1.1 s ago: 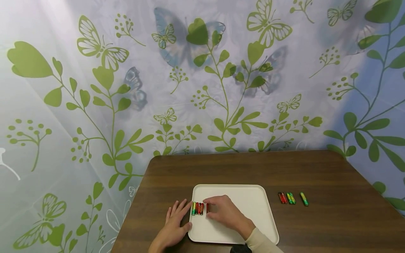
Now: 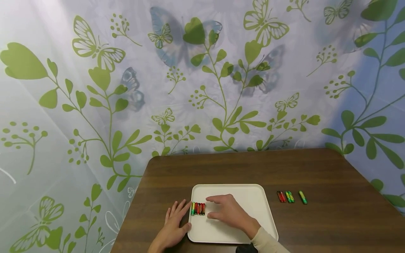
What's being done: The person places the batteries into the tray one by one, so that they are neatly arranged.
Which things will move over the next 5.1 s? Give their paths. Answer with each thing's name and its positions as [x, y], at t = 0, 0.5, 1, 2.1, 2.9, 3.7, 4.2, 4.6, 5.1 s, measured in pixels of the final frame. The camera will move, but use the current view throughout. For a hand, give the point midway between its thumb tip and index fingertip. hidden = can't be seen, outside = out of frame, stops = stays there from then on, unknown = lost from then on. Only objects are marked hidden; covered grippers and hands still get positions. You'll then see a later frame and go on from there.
green and yellow battery: [303, 197] [303, 197] [303, 197] [303, 197] [304, 198] [267, 194] [233, 198] [214, 201] [209, 206]
right hand: [210, 209] [237, 205] [276, 201] [304, 197] [304, 198] [268, 195] [234, 199] [214, 202] [208, 208]

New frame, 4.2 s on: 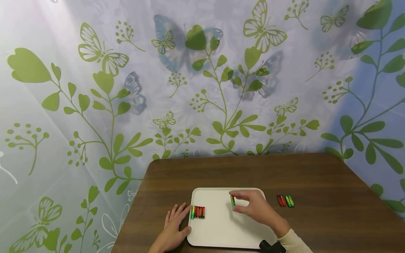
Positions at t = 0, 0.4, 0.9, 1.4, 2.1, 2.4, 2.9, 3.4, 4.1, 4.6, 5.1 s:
green and yellow battery: [233, 201] [214, 204] [209, 209] stops
green and yellow battery: [292, 201] [292, 201] [292, 201] [292, 201] [292, 201] [292, 201] [292, 201] [292, 201] [291, 200] [290, 201] [262, 198]
right hand: [234, 202] [214, 205] [209, 211] [207, 214] [211, 208] [224, 201] [257, 194] [285, 199] [292, 199] [293, 201] [264, 199]

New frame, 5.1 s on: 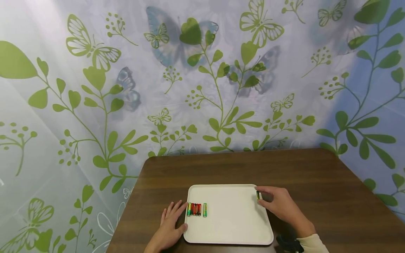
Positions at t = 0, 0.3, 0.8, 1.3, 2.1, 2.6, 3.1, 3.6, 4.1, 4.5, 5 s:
green and yellow battery: [258, 195] [241, 197] [222, 203] [211, 207] [206, 209] stops
right hand: [260, 196] [243, 198] [224, 205] [211, 210] [206, 211] [211, 209] [233, 200] [260, 198] [280, 197] [284, 195] [285, 196]

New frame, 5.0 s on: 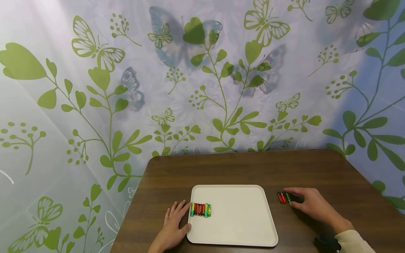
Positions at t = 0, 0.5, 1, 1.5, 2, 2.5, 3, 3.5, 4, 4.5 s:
green and yellow battery: [289, 198] [282, 198] [253, 197] [231, 202] [219, 206] [216, 208] [213, 208] stops
right hand: [290, 198] [284, 198] [255, 199] [233, 204] [221, 207] [216, 210] [213, 211] [214, 210] [230, 203] [256, 196]

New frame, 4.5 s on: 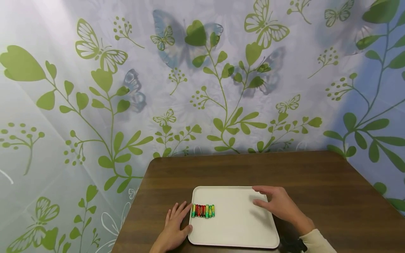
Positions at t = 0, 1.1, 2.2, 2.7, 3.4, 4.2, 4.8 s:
red and black battery: [283, 199] [283, 199] [284, 201] [275, 199] [240, 202] [219, 208] [216, 208]
right hand: [256, 197] [287, 200] [287, 201] [275, 200] [243, 203] [221, 210] [216, 209]

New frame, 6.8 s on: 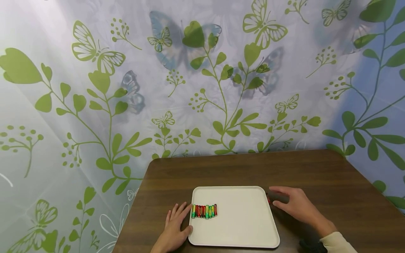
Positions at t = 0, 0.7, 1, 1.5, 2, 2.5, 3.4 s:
red and black battery: [268, 199] [268, 199] [267, 197] [267, 197] [271, 197] [262, 200] [232, 204]
right hand: [274, 197] [270, 197] [268, 197] [267, 196] [273, 197] [265, 200] [235, 205]

